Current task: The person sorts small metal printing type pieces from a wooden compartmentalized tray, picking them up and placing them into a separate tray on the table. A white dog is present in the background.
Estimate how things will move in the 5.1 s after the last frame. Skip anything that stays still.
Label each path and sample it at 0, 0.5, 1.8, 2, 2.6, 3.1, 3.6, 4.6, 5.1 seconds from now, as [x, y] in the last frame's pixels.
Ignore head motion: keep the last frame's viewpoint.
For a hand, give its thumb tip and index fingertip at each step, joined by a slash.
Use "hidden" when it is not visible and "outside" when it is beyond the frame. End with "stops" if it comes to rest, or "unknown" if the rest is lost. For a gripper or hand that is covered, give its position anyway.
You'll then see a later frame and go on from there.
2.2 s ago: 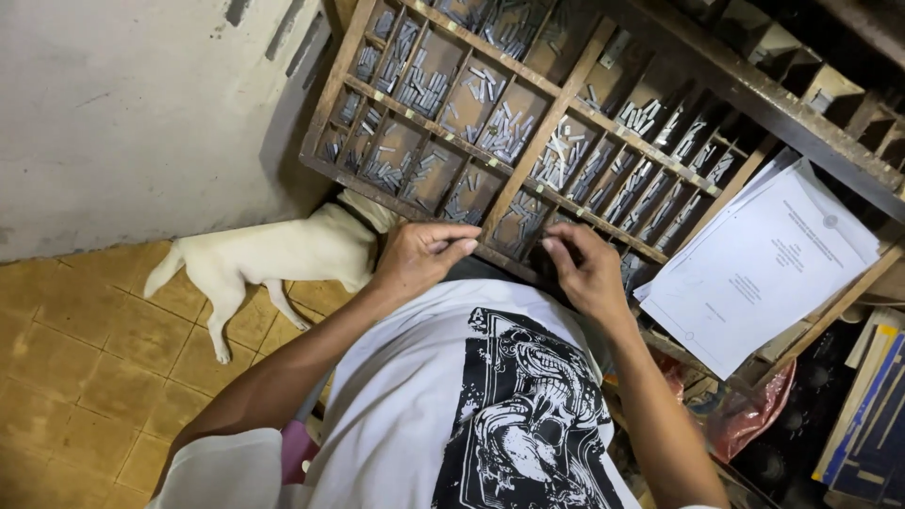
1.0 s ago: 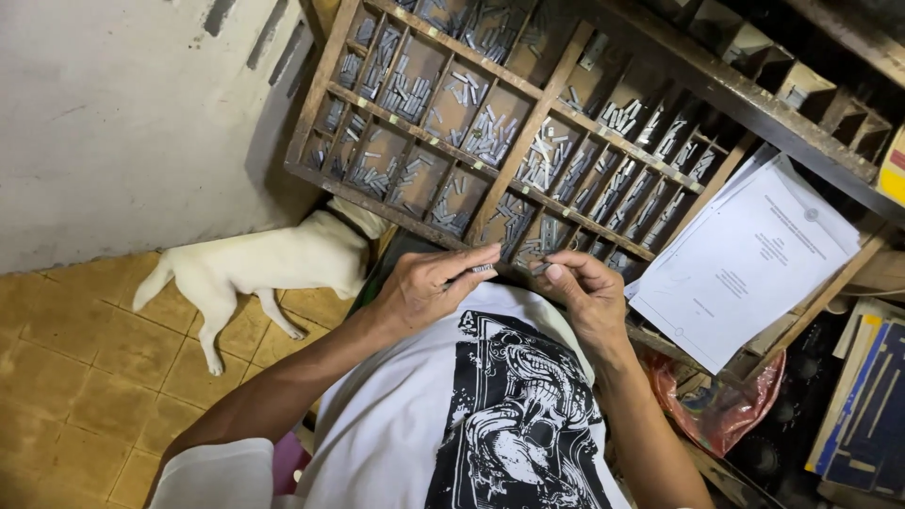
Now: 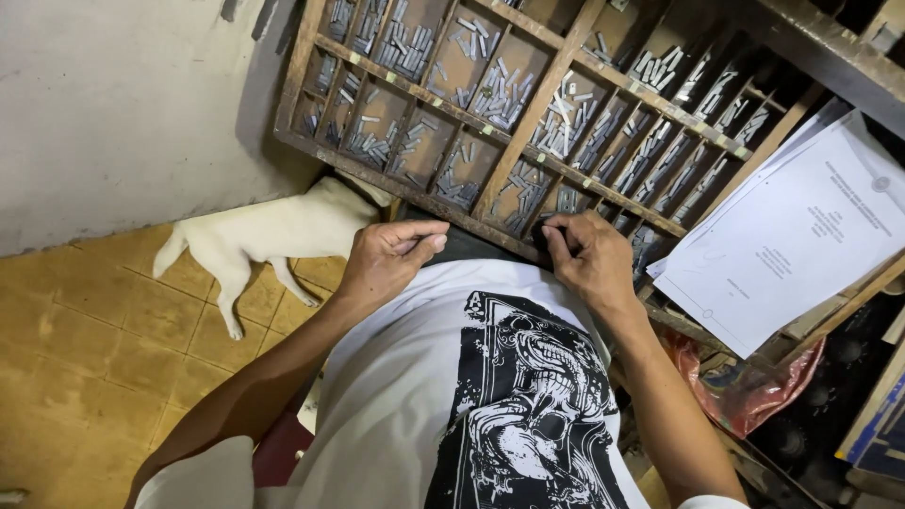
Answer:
short row of metal type: hidden hidden hidden hidden [463, 250] [456, 253] [477, 247] [524, 234] [525, 232]
thin metal type piece: hidden hidden hidden hidden [527, 239] [527, 237] [544, 240] [580, 232] [585, 235]
left hand: [440, 241]/[447, 226] [445, 242]/[451, 228] [444, 246]/[454, 231] [452, 243]/[462, 229] [467, 254]/[481, 230] [466, 254]/[476, 230] [495, 265]/[517, 247] [531, 237]/[546, 229] [522, 234]/[548, 206]
right hand: [545, 231]/[554, 238] [547, 230]/[547, 227] [522, 191]/[520, 193] [527, 229]/[524, 226] [532, 244]/[531, 239] [532, 239]/[531, 207] [560, 211]/[555, 205] [581, 245]/[582, 225] [598, 235]/[585, 225]

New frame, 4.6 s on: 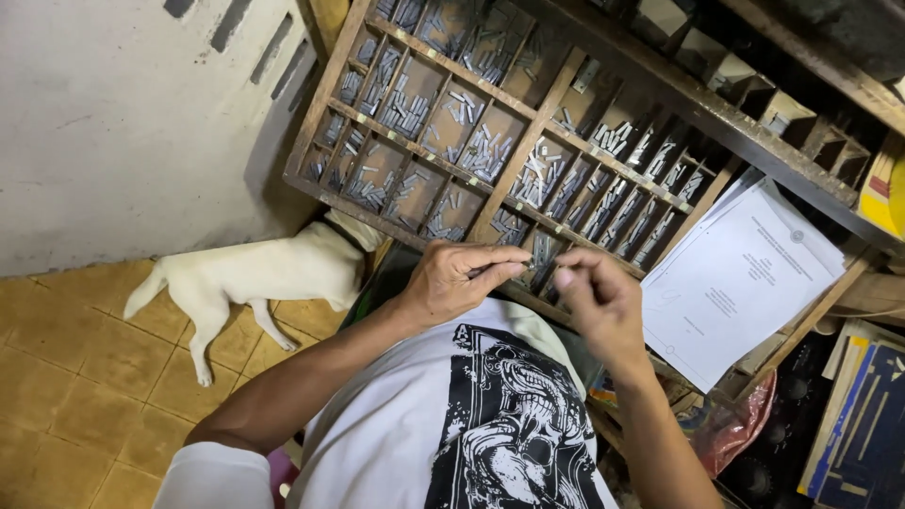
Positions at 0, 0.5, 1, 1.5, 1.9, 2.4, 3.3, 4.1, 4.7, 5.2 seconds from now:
short row of metal type: [509, 263] [510, 260] [508, 263] [507, 266] [517, 274] [531, 284] hidden hidden hidden outside
thin metal type piece: [556, 264] [560, 267] [562, 271] [563, 275] [573, 283] [553, 287] hidden hidden hidden hidden
left hand: [515, 266]/[527, 258] [508, 263]/[529, 238] [519, 266]/[544, 236] [512, 269]/[529, 236] [504, 267]/[517, 258] [532, 290]/[550, 266] [513, 300]/[529, 252] [523, 300]/[535, 241] [456, 224]/[451, 171] [447, 217]/[446, 173]
right hand: [558, 276]/[557, 259] [572, 267]/[560, 259] [541, 251]/[530, 260] [580, 277]/[576, 252] [590, 289]/[616, 253] [564, 290]/[574, 262] [508, 295]/[503, 271] [508, 294]/[501, 284] outside outside

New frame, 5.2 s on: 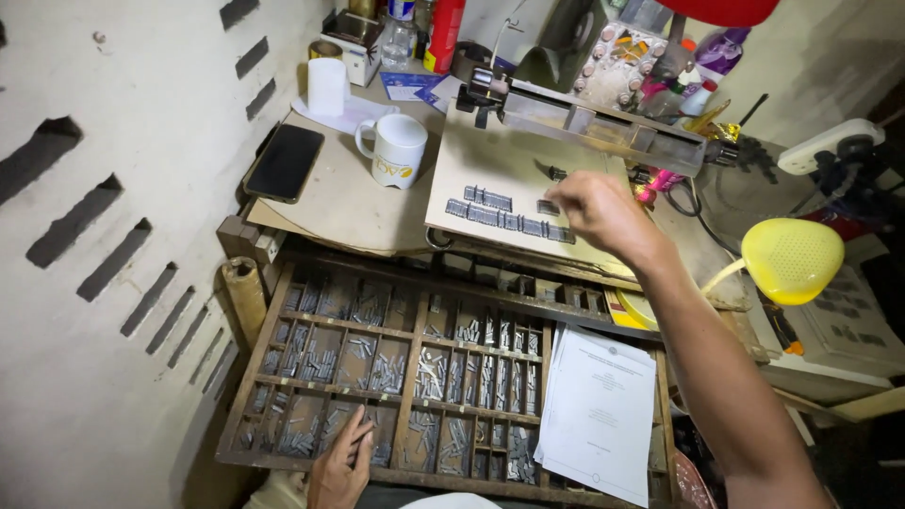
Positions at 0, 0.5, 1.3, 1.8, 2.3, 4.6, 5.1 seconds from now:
short row of metal type: [547, 208] [537, 208] [519, 208] [521, 208] [518, 208] [544, 201] [544, 201]
left hand: [369, 436]/[359, 402] [371, 438]/[361, 406] [372, 441]/[364, 409] [372, 398]/[365, 368] [472, 184]/[471, 171] unknown
right hand: [567, 207]/[547, 213] [528, 212]/[542, 215] [526, 197]/[525, 204] [533, 210]/[528, 205] [527, 213]/[519, 196] [325, 434]/[331, 434] [370, 367]/[369, 365]

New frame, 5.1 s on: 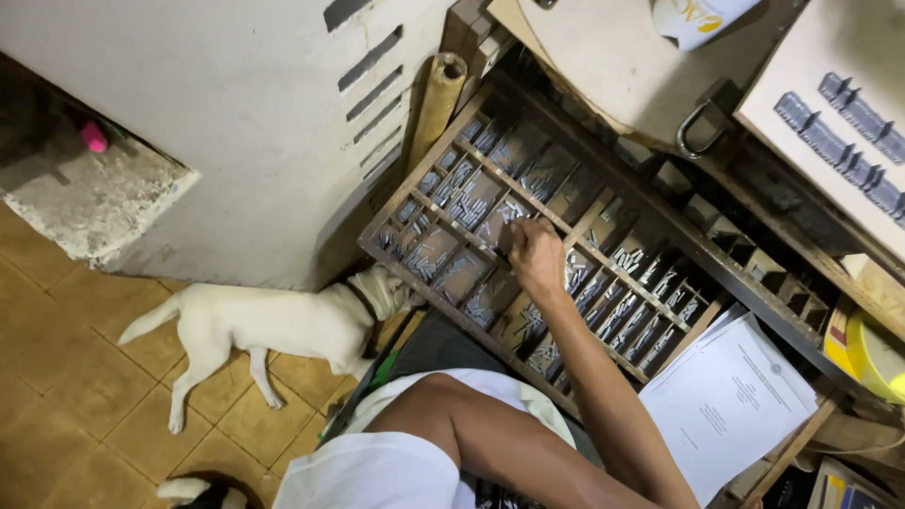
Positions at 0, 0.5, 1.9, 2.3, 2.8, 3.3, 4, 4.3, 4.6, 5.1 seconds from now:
small bunch of metal type: hidden hidden [548, 337] [562, 362] hidden hidden hidden hidden [587, 389] [578, 384]
right hand: [512, 231]/[510, 229] [498, 239]/[495, 231] [585, 344]/[580, 322] [561, 361]/[547, 352] [623, 348]/[624, 346] [654, 346]/[653, 340] [636, 398]/[634, 386] [593, 390]/[578, 381] stops

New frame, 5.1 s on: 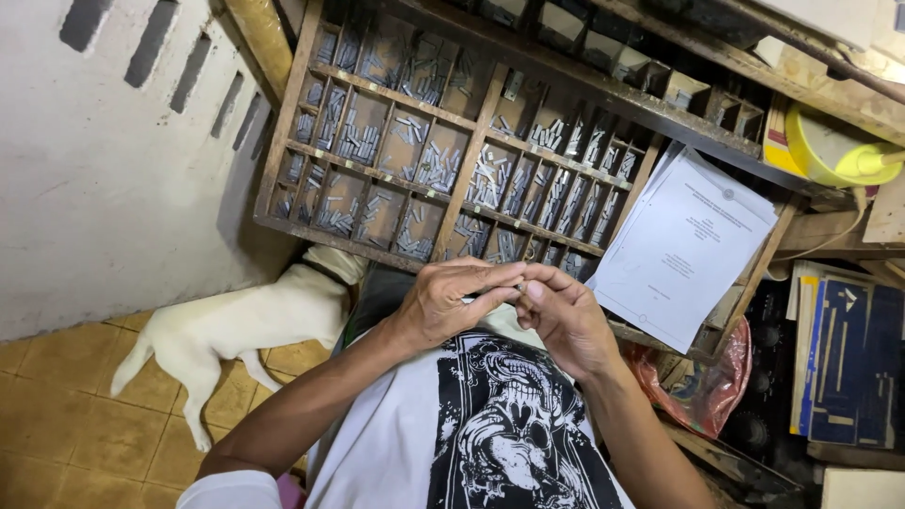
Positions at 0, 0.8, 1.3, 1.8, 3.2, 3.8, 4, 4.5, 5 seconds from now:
left hand: [508, 290]/[522, 267] [482, 284]/[501, 277] [492, 282]/[509, 273] [493, 273]/[508, 261] [507, 284]/[519, 265] [522, 303]/[531, 288] [513, 303]/[519, 288] [506, 298]/[514, 268] [509, 300]/[517, 268]
right hand: [529, 288]/[519, 275] [553, 230]/[550, 220] [557, 207]/[557, 189] [554, 206]/[562, 206] [523, 283]/[516, 284] [537, 299]/[531, 293] [529, 301]/[520, 294] stops

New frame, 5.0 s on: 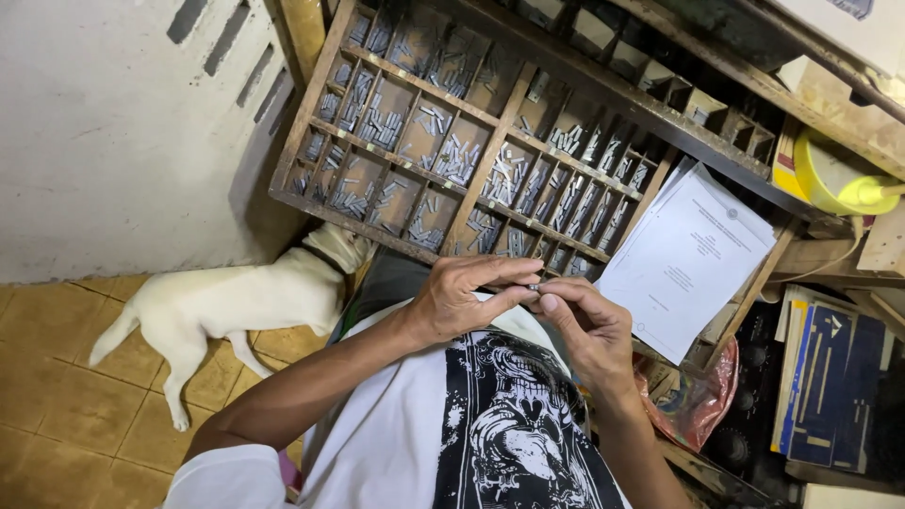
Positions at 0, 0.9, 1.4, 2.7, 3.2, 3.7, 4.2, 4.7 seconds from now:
small bunch of metal type: [532, 287] [517, 282] [510, 279] [530, 273] [537, 285] [541, 287] [538, 286] [530, 293]
left hand: [529, 290]/[542, 258] [511, 283]/[526, 273] [514, 284]/[528, 271] [527, 276]/[542, 265] [523, 286]/[547, 269] [537, 289]/[553, 259] [532, 287]/[552, 261] [512, 289]/[542, 269]
right hand: [540, 295]/[535, 285] [600, 190]/[597, 182] [564, 208]/[573, 195] [565, 279]/[572, 268] [545, 287]/[549, 271] [546, 288]/[551, 273] [540, 284]/[548, 270] [532, 297]/[530, 287]

